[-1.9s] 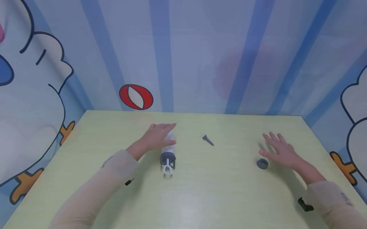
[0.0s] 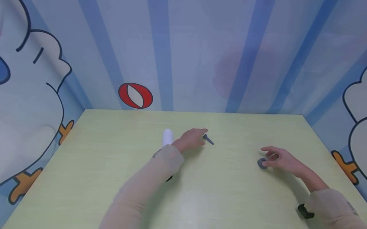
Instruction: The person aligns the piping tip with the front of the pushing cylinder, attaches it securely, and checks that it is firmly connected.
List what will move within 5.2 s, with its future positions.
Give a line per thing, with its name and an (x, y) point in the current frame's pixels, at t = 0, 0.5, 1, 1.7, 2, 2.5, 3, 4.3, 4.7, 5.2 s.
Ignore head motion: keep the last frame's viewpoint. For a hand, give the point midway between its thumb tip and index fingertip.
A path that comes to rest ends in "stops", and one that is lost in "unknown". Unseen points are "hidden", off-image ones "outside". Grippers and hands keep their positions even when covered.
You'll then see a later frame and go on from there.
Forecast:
slender gray piping tip: (208, 139) (208, 139) (209, 140) (210, 142) (212, 142) (214, 142) (215, 143) (217, 145) (217, 145) (220, 145)
gray coupler ring: (262, 163) (262, 163) (262, 162) (263, 163) (261, 160) (255, 150) (243, 146) (224, 144) (221, 145) (216, 145)
left hand: (204, 134) (204, 134) (204, 135) (203, 137) (204, 137) (207, 137) (207, 139) (210, 142) stops
right hand: (255, 153) (254, 155) (255, 158) (255, 158) (255, 154) (250, 146) (239, 143) (221, 140) (218, 142) (214, 142)

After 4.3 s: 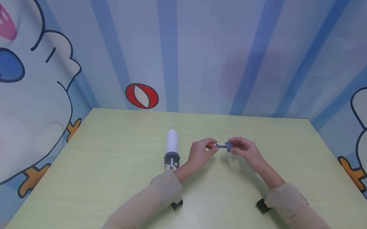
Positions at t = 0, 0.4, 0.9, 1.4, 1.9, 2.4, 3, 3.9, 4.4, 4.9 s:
slender gray piping tip: (221, 146) (221, 147) (224, 147) (227, 147) (228, 148) (228, 150) (226, 151) (227, 151) stops
gray coupler ring: (228, 146) (225, 147) (221, 147) (220, 147) (220, 147) (219, 149) (218, 151) (219, 151) stops
left hand: (215, 143) (215, 143) (215, 143) (215, 144) (215, 145) (215, 147) (209, 147) (187, 138) (179, 133) (176, 134)
right hand: (225, 142) (222, 144) (219, 144) (218, 144) (217, 145) (217, 147) (216, 148) (217, 149) stops

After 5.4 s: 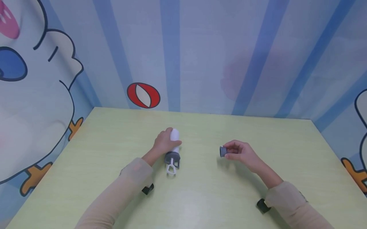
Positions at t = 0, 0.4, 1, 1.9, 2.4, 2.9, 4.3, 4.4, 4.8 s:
white piping cylinder with plunger: (174, 149) (174, 150) (178, 155) (186, 160) (189, 161) (188, 162) (189, 159) stops
slender gray piping tip: (231, 151) (231, 150) (231, 150) (226, 152) (222, 154) stops
gray coupler ring: (222, 151) (223, 151) (222, 151) (218, 154) (214, 154) stops
left hand: (177, 133) (181, 134) (189, 141) (198, 152) (201, 154) stops
right hand: (220, 148) (221, 148) (220, 148) (216, 150) (213, 151) stops

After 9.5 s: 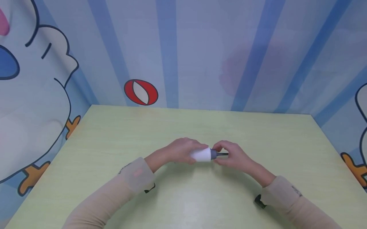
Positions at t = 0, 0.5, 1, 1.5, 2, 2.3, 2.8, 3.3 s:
white piping cylinder with plunger: (189, 156) (189, 158) (192, 150) (195, 141) (197, 138) stops
slender gray piping tip: (222, 154) (222, 156) (226, 148) (225, 141) stops
gray coupler ring: (213, 154) (214, 156) (216, 148) (217, 141) (218, 138) stops
left hand: (200, 152) (201, 154) (198, 146) (196, 138) (196, 135) (196, 135) (192, 134) (189, 133)
right hand: (211, 153) (212, 154) (214, 145) (215, 139) (215, 138) stops

